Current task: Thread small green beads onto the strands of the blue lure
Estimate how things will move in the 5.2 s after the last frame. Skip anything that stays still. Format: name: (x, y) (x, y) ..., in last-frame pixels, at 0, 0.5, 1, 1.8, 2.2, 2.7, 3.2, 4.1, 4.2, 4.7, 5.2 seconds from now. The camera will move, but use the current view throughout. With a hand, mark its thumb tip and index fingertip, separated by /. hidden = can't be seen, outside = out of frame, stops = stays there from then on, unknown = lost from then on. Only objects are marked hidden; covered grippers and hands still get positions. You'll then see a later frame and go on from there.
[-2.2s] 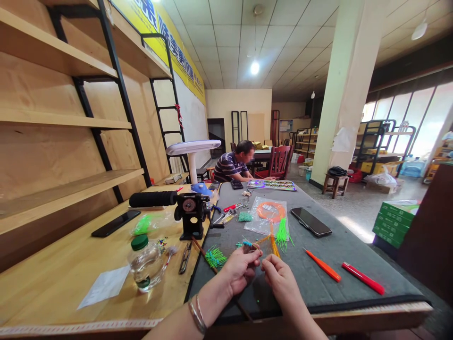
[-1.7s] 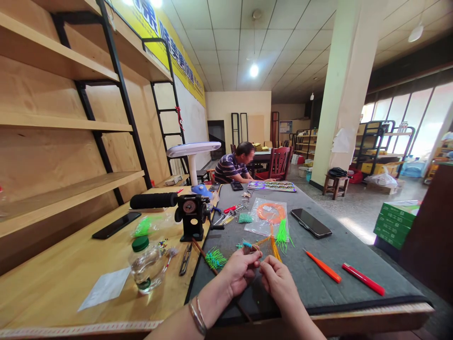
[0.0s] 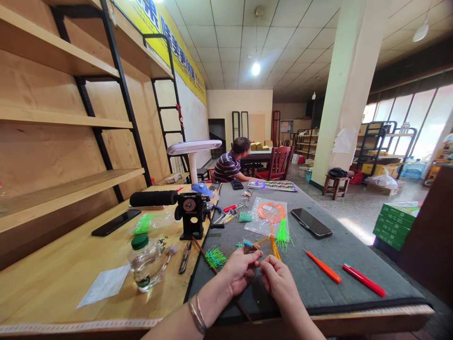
silver thread snips: hidden hidden hidden outside outside outside outside (265, 256) (266, 256) (267, 257) (291, 260)
right hand: (260, 260)/(265, 271) (260, 260)/(264, 272) (304, 274)/(299, 273) (350, 268)/(343, 265) outside outside unknown

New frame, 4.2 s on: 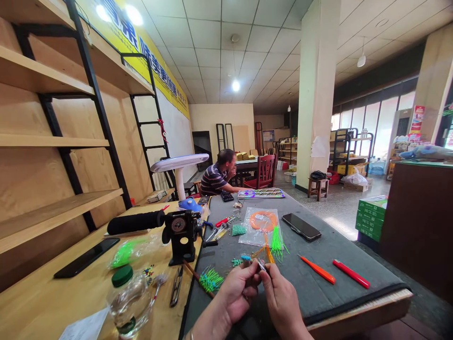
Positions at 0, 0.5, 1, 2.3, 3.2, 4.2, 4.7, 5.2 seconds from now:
blue lure with thin strands: (246, 260) (246, 260) (247, 259) (235, 306) outside outside outside outside
silver thread snips: (263, 267) (264, 269) (287, 267) (311, 280) stops
red stick lighter: (351, 274) (351, 274) (351, 274) (351, 274) outside outside outside outside
left hand: (257, 261)/(260, 263) (258, 262)/(261, 265) (259, 263)/(258, 264) (258, 325)/(253, 319) outside outside outside outside
right hand: (262, 272)/(260, 280) (262, 273)/(261, 280) (283, 267)/(285, 272) (307, 319)/(296, 312) (335, 330)/outside outside outside outside

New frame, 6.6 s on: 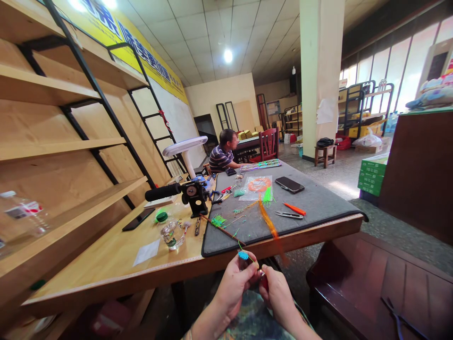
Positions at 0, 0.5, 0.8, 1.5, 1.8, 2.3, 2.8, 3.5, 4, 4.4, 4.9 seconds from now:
blue lure with thin strands: (243, 256) (244, 256) (243, 255) (247, 262) (243, 264) (232, 271) (236, 257) (243, 211) (240, 206) stops
red stick lighter: (263, 279) (264, 279) (264, 279) (348, 291) (349, 293) (351, 298) hidden hidden hidden hidden hidden
left hand: (260, 263)/(255, 260) (260, 264)/(255, 260) (260, 263)/(255, 259) (258, 270)/(256, 265) (258, 273)/(254, 270) (248, 280)/(244, 276) (251, 265)/(248, 265) (254, 214)/(252, 214) (252, 210)/(249, 210) stops
right hand: (264, 261)/(264, 286) (263, 261)/(264, 287) (263, 261)/(264, 288) (350, 294)/(352, 298) (356, 295)/(355, 292) (269, 258)/(258, 253) (262, 236)/(263, 240) (262, 209)/(263, 218) (252, 210)/(254, 220) (249, 213)/(253, 222) (247, 212)/(250, 222)

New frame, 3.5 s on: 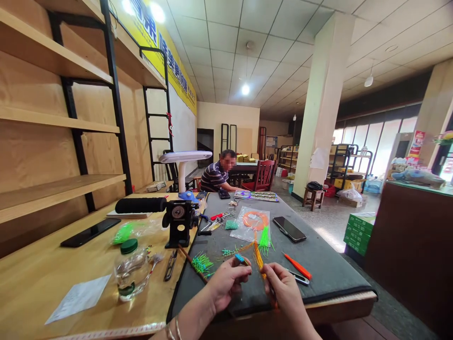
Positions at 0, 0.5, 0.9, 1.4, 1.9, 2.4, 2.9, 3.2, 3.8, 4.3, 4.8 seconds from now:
blue lure with thin strands: (239, 259) (235, 249) stops
left hand: (254, 269)/(250, 265) (250, 259)/(245, 257) (246, 258)/(244, 254) stops
right hand: (264, 263)/(261, 274) (250, 260)/(248, 273) (246, 263)/(248, 276) (243, 260)/(242, 274) stops

